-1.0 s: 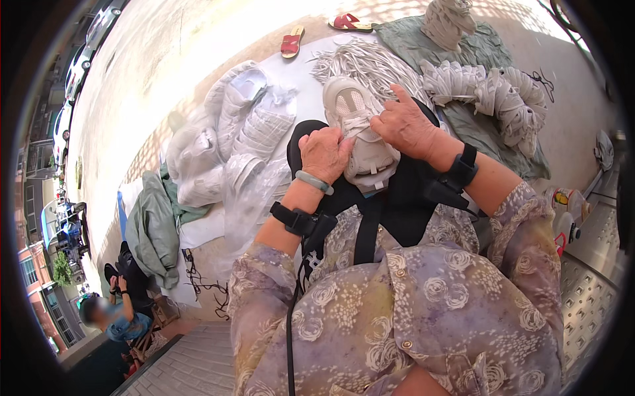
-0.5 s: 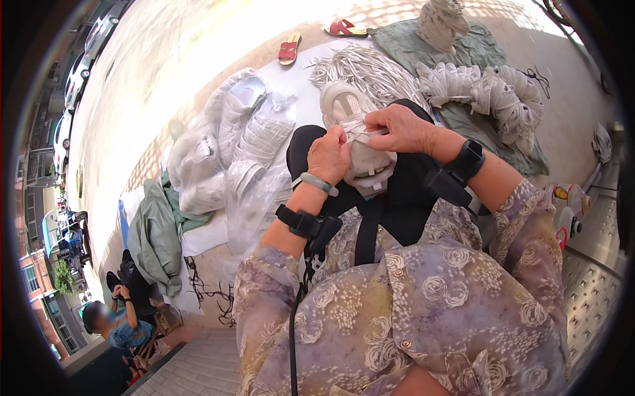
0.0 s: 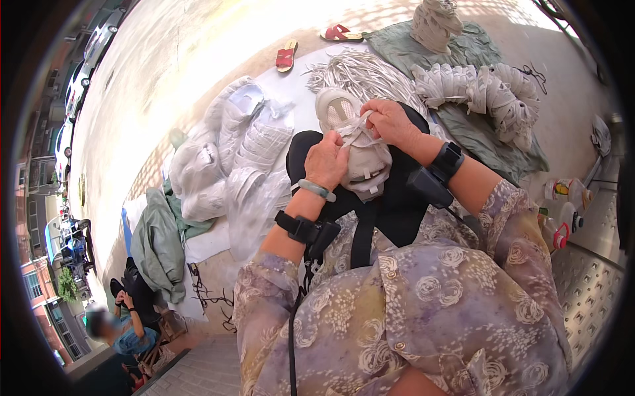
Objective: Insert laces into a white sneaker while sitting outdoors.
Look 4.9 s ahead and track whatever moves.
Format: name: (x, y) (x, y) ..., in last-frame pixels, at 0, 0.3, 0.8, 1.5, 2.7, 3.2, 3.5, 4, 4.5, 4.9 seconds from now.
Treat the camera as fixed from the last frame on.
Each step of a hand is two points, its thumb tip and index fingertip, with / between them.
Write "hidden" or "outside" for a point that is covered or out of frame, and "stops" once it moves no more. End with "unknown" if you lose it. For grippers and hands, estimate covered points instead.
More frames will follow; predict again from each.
left hand: (344, 149)/(339, 143) (349, 150)/(354, 138) (350, 154)/(358, 136) (291, 212)/(287, 190) (254, 218)/(252, 211) (193, 266)/(193, 270) (156, 283)/(157, 287) (308, 191)/(312, 203) (331, 134)/(338, 137) (325, 145)/(334, 152)
right hand: (372, 113)/(365, 114) (370, 137)/(375, 145) (366, 129)/(375, 133) (358, 128)/(367, 129) (414, 138)/(410, 134) (528, 109)/(525, 102) unknown

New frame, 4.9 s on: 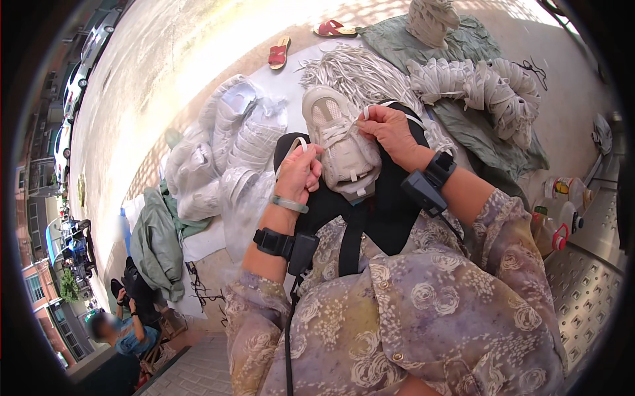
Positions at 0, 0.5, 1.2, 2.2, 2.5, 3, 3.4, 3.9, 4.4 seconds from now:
flat white shoelace: (339, 133) (340, 133) (333, 134) stops
left hand: (312, 147)/(321, 154) (305, 148)/(314, 157) (318, 151)/(316, 153) (316, 140)/(310, 138) (317, 139)/(310, 135) (320, 140)/(316, 133) (339, 159)/(318, 154) (332, 158)/(324, 147) (326, 150)/(321, 145)
right hand: (358, 123)/(359, 123) (362, 127)/(364, 126) (355, 146)/(354, 141) (353, 145)/(338, 145) (353, 143)/(338, 143) (354, 143)/(338, 142) (350, 142)/(340, 142) (339, 147)/(338, 143) (337, 145)/(338, 138)

